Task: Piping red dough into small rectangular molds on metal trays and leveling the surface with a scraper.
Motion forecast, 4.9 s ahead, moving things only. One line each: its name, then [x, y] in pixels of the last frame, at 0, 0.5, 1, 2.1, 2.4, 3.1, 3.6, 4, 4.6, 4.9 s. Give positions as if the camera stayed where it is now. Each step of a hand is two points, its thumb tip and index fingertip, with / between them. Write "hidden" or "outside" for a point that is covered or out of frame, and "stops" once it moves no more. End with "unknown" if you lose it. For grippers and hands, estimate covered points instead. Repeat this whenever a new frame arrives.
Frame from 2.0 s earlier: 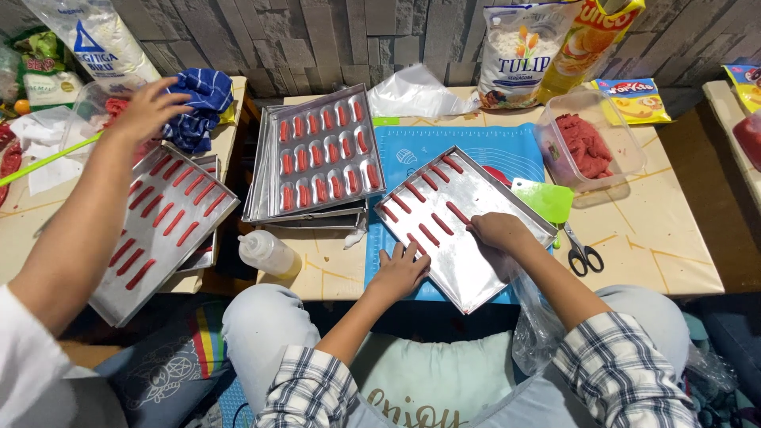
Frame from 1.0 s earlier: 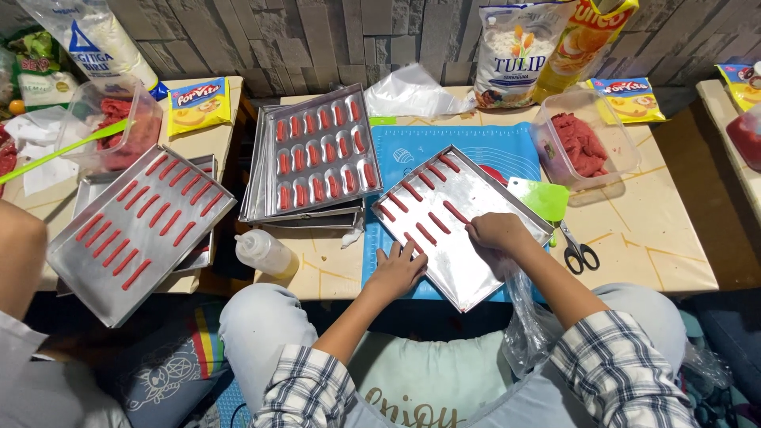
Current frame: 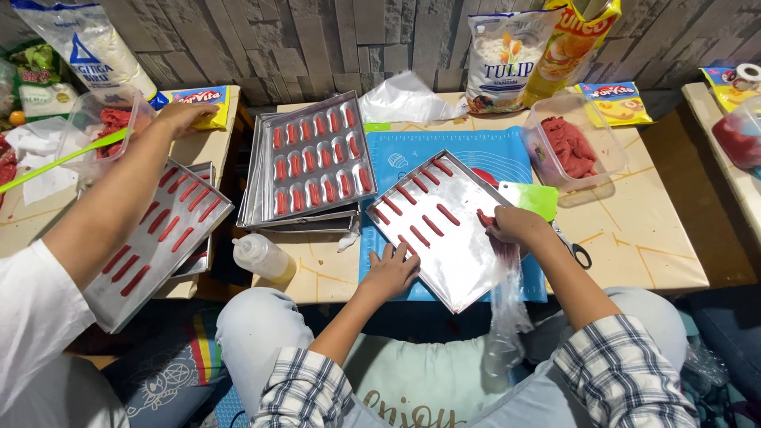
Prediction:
flat metal baking tray: [449, 231] [433, 225] [440, 226] stops
clear piping bag with red dough: [507, 279] [473, 277] [473, 269] [473, 269] [473, 269] [459, 275] [461, 283] [468, 290] stops
green plastic dough scraper: [530, 200] [530, 200] [526, 202] [527, 211] [520, 205] [476, 240] [462, 251] [455, 258] [446, 256] [448, 252]
left hand: [416, 273]/[412, 267] [377, 249]/[382, 251] [421, 287]/[428, 275] [405, 283]/[430, 263] [434, 270]/[441, 254] [430, 297]/[445, 277] [449, 297]/[433, 280] [461, 324]/[455, 309] [471, 340]/[458, 322] [468, 338]/[461, 322]
right hand: [488, 230]/[499, 223] [482, 223]/[488, 222] [547, 210]/[550, 208] [528, 211]/[535, 190] [536, 207]/[534, 195] [491, 245]/[482, 234] [487, 259]/[471, 245] [474, 265]/[463, 250] [459, 264]/[454, 251] [464, 262]/[456, 244]

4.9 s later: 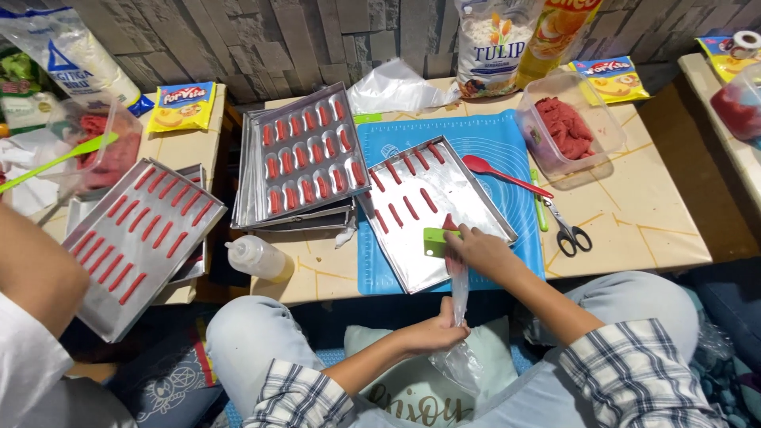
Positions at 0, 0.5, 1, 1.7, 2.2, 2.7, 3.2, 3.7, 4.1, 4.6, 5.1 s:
clear piping bag with red dough: [459, 285] [451, 284] [451, 285] [450, 284] [449, 286] [437, 287] [429, 263] [432, 260] [439, 259] [434, 255] [436, 253]
green plastic dough scraper: [442, 243] [446, 246] [441, 243] [439, 241] [439, 241] [516, 187] [519, 193] stops
left hand: [466, 328]/[459, 312] [460, 318]/[451, 303] [463, 322]/[456, 308] [468, 327]/[457, 318] [468, 328]/[458, 315] [454, 318]/[449, 297] [427, 293]/[421, 277] [433, 298]/[434, 279] [432, 293]/[434, 272] [425, 291]/[430, 272] [431, 292]/[438, 275]
right hand: [460, 252]/[451, 234] [474, 249]/[457, 239] [461, 251]/[451, 237] [457, 249]/[450, 237] [456, 249]/[450, 237] [542, 193]/[538, 175] [478, 205]/[484, 205] [448, 212]/[459, 211] [457, 208]/[462, 206] [452, 202]/[454, 195] [457, 191]/[443, 199]

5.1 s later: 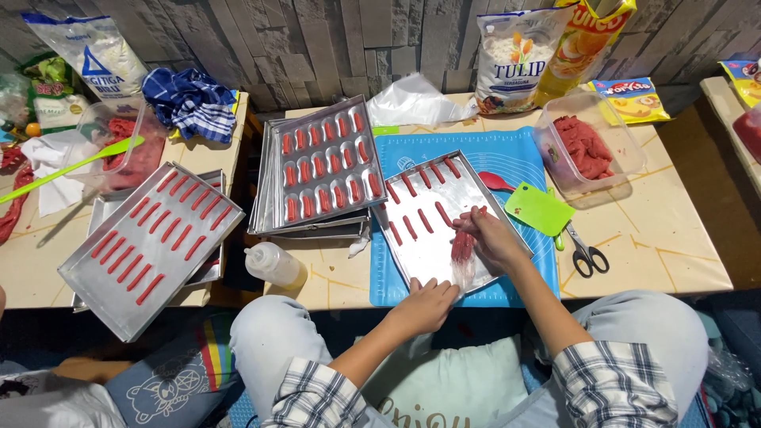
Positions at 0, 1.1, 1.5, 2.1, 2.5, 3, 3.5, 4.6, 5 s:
clear piping bag with red dough: [461, 271] [481, 278] [495, 278] [504, 290] [505, 291] [505, 296] [511, 299] [513, 299] [517, 301]
left hand: [447, 307]/[455, 291] [448, 305]/[456, 280] [444, 311]/[455, 289] [430, 310]/[457, 288] [431, 311]/[458, 289] [431, 311]/[458, 290] [435, 307]/[458, 291] [442, 303]/[458, 288] [441, 303]/[458, 288]
right hand: [477, 207]/[462, 214] [470, 208]/[482, 216] [457, 205]/[473, 211] [454, 207]/[469, 213] [454, 210]/[469, 216] [454, 211]/[467, 218] [456, 214]/[469, 220] [461, 219]/[470, 226] [462, 220]/[471, 227]

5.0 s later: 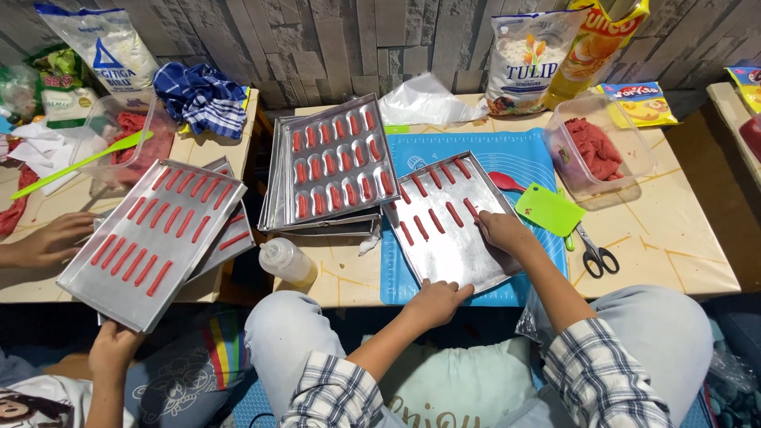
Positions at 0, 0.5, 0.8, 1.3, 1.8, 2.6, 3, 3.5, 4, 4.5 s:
flat metal baking tray: [458, 226] [458, 227] [458, 226] [458, 226] [458, 227] [457, 226] [457, 227] [454, 224] [449, 206] [452, 206]
clear piping bag with red dough: [530, 300] [532, 301] [531, 301] [532, 302] [533, 304] [533, 304] [533, 293] [527, 293] [484, 277] [473, 275]
left hand: [454, 301]/[470, 287] [457, 300]/[472, 286] [459, 301]/[472, 287] [458, 301]/[473, 284] [458, 301]/[473, 285] [457, 300]/[472, 285] [459, 302]/[471, 289] [447, 296]/[463, 283] [436, 278]/[447, 252] [447, 284]/[473, 272]
right hand: [476, 219]/[484, 226] [475, 221]/[487, 224] [474, 217]/[485, 221] [474, 219]/[483, 224] [474, 220]/[482, 226] [482, 222]/[485, 220] [482, 223]/[486, 220] [494, 233]/[497, 231] [496, 216]/[498, 217] [545, 201]/[551, 191]

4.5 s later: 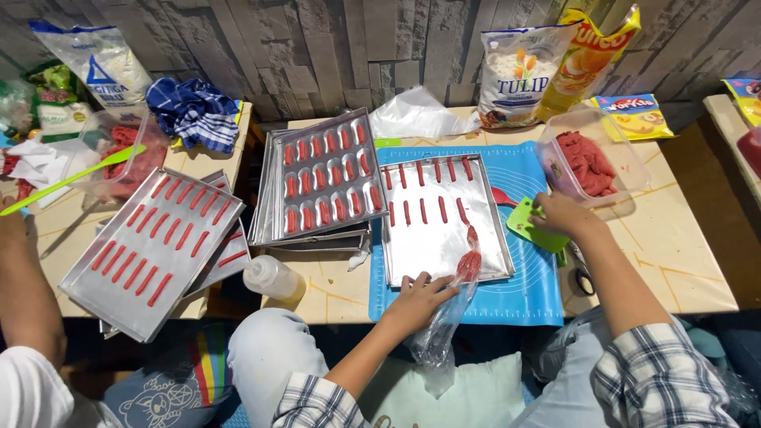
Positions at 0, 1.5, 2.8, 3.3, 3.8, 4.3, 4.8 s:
clear piping bag with red dough: [457, 294] [420, 283] [417, 313] [422, 301] [422, 299] [413, 269] [415, 272]
green plastic dough scraper: [536, 226] [446, 260] [445, 263] [460, 241] [473, 228] stops
left hand: [431, 303]/[457, 291] [410, 294]/[416, 275] [416, 314]/[425, 303] [429, 300]/[434, 297] [429, 297]/[434, 289] [416, 272]/[423, 256] [420, 275]/[424, 268]
right hand: [530, 218]/[536, 207] [463, 280]/[452, 257] [468, 283]/[453, 258] [484, 258]/[472, 236] [497, 248]/[488, 224] [493, 249]/[489, 227] [491, 249]/[486, 228]

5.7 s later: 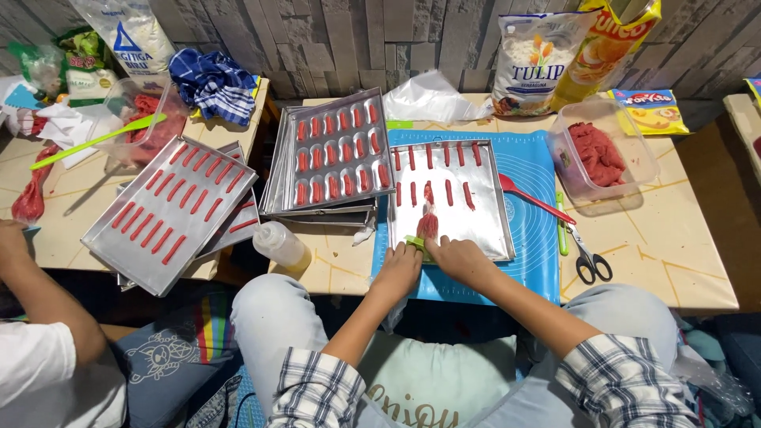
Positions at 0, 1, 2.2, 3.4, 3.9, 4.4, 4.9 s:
clear piping bag with red dough: [420, 252] [425, 267] [428, 284] [426, 283] [420, 263] [420, 271] [425, 276]
left hand: [413, 267]/[416, 261] [436, 287]/[430, 268] [436, 308]/[440, 308] [432, 311]/[433, 307] [425, 304]/[427, 298] [429, 306]/[430, 300] [436, 312]/[436, 305]
right hand: [445, 254]/[434, 246] [434, 256]/[431, 250] [430, 255]/[423, 248] [427, 247]/[421, 239] [448, 252]/[431, 238] [433, 258]/[427, 250] [438, 250]/[427, 242]

